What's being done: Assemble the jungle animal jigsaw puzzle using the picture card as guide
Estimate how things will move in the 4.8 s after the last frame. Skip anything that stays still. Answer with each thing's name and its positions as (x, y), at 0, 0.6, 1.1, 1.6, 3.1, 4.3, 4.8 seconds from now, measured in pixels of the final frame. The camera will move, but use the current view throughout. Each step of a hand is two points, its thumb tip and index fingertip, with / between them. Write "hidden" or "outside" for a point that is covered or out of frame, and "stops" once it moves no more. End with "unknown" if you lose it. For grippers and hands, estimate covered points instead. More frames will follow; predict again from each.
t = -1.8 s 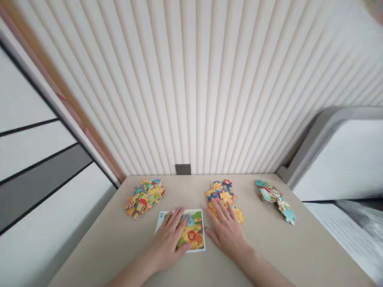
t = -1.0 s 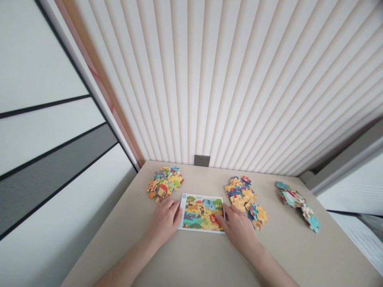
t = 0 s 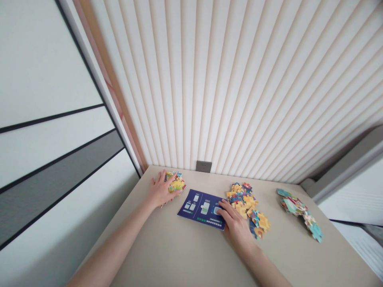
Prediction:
jungle picture card: (203, 209) (208, 203) (208, 203) (208, 203) (208, 203) (225, 204) (243, 196)
pile of yellow-green jungle puzzle pieces: (170, 185) (170, 190) (164, 190) (168, 191) (172, 191) (177, 206) (194, 229)
pile of orange and blue puzzle pieces: (247, 206) (247, 206) (249, 203) (246, 205) (264, 208) stops
left hand: (180, 190)/(176, 174) (179, 189)/(176, 177) (192, 185)/(191, 169) (252, 194)/(253, 188) (177, 184)/(178, 173) (184, 193)/(187, 182) (204, 214)/(205, 199)
right hand: (229, 221)/(217, 214) (229, 211)/(224, 193) (228, 205)/(226, 189) (245, 224)/(248, 204) (230, 228)/(225, 213) (239, 220)/(232, 209) (254, 211)/(254, 206)

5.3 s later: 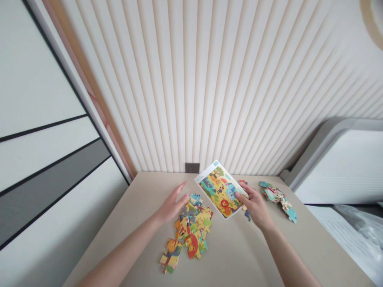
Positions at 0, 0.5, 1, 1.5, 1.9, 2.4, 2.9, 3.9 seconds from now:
jungle picture card: (220, 189) (176, 185) (167, 185) stops
pile of yellow-green jungle puzzle pieces: (189, 230) (189, 230) (189, 230) (190, 229) (201, 225) (209, 224) (205, 222) (202, 221)
left hand: (187, 194)/(188, 181) (164, 187)/(166, 186) (156, 185)/(151, 177) (171, 280)/(182, 225) (192, 243)/(195, 209) (190, 224)/(192, 201) (190, 211)/(195, 197) (181, 221)/(184, 202)
right hand: (236, 193)/(234, 183) (206, 186)/(205, 178) (212, 213)/(209, 205) (197, 208)/(194, 196) (203, 217)/(201, 199) (217, 239)/(214, 207) (211, 256)/(206, 226) (214, 247)/(211, 212)

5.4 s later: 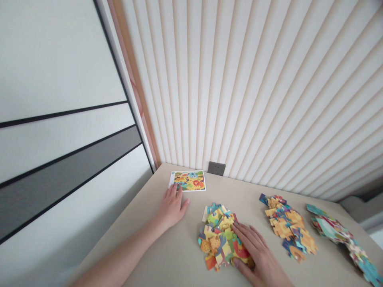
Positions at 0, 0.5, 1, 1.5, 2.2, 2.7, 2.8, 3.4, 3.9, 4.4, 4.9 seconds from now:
jungle picture card: (187, 181) (193, 183) (197, 184) (193, 183) (184, 181) stops
pile of yellow-green jungle puzzle pieces: (223, 238) (223, 238) (223, 238) (223, 238) (223, 238) (223, 238) (223, 238) (223, 238) (219, 238) (223, 218) (223, 219)
green puzzle piece with turquoise patch: hidden hidden hidden hidden (219, 213) (227, 205) (227, 205) (207, 232) (189, 217) (187, 214) (184, 212)
left hand: (189, 199)/(185, 186) (187, 200)/(190, 193) (185, 194)/(192, 189) (183, 193)/(187, 188) (187, 198)/(194, 193) (191, 202)/(198, 198) (192, 204)/(199, 197) (206, 249)/(214, 211) (188, 229)/(192, 207) (188, 225)/(189, 205) (185, 222)/(187, 203)
right hand: (238, 258)/(233, 228) (239, 257)/(233, 227) (237, 266)/(230, 232) (228, 221)/(223, 215) (227, 207)/(228, 211) (233, 197)/(231, 200) (232, 197)/(229, 200) (208, 216)/(206, 218) (205, 277)/(204, 236) (220, 237)/(214, 214) (227, 239)/(219, 222)

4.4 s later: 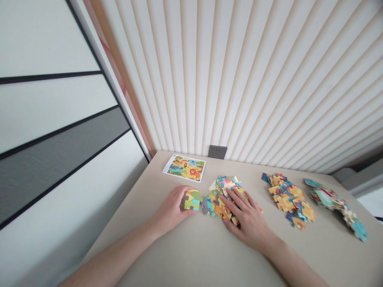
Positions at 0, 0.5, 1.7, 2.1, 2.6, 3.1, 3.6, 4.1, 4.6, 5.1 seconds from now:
green puzzle piece with turquoise patch: (192, 200) (189, 199) (187, 199) (187, 199) (187, 198) (187, 197) (187, 195) (187, 193) (187, 193) (192, 197)
yellow and blue puzzle piece: (211, 204) (211, 204) (211, 204) (211, 204) (211, 204) (211, 204) (211, 204) (211, 204) (209, 212) (210, 215)
left hand: (193, 210)/(192, 191) (190, 208)/(190, 190) (188, 208)/(189, 191) (188, 208)/(188, 188) (188, 207)/(189, 190) (187, 204)/(189, 189) (186, 201)/(189, 186) (195, 213)/(203, 202) (204, 230)/(213, 225) (201, 219)/(202, 195)
right hand: (227, 218)/(220, 198) (234, 219)/(225, 204) (234, 220)/(226, 204) (234, 220)/(226, 204) (234, 220)/(226, 204) (234, 221)/(226, 205) (234, 221)/(227, 204) (249, 214)/(242, 200) (233, 223)/(229, 200) (225, 202)/(224, 180)

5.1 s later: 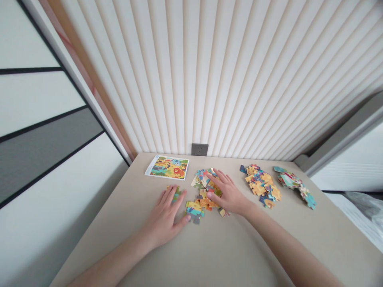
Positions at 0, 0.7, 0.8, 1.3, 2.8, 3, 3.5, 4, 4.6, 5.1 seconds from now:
pile of yellow-green jungle puzzle pieces: (211, 191) (219, 194) stops
green puzzle piece with turquoise patch: (176, 195) (184, 199) stops
yellow and blue puzzle piece: (194, 209) (201, 214) (200, 221) (199, 224) hidden hidden hidden hidden hidden hidden
left hand: (186, 214)/(186, 191) (196, 232)/(200, 215) (193, 238)/(198, 221) (189, 238)/(189, 234) (171, 211)/(178, 206) (170, 213)/(179, 206) (163, 188)/(162, 175) (167, 191)/(168, 179) stops
right hand: (208, 194)/(206, 175) (212, 211)/(206, 206) (209, 228)/(205, 224) (201, 243)/(203, 232) (207, 240)/(199, 222) (207, 239)/(199, 221) (206, 238)/(198, 225) stops

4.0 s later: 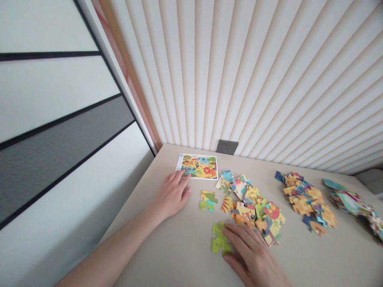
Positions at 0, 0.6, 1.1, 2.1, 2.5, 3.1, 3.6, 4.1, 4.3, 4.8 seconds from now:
left hand: (190, 188)/(191, 175) (189, 187)/(190, 174) (189, 187)/(189, 174) (193, 201)/(195, 200) (200, 215)/(205, 213) (200, 215)/(204, 213) (199, 215)/(203, 214) (200, 213)/(203, 210) (200, 215)/(203, 213) (200, 217)/(203, 208)

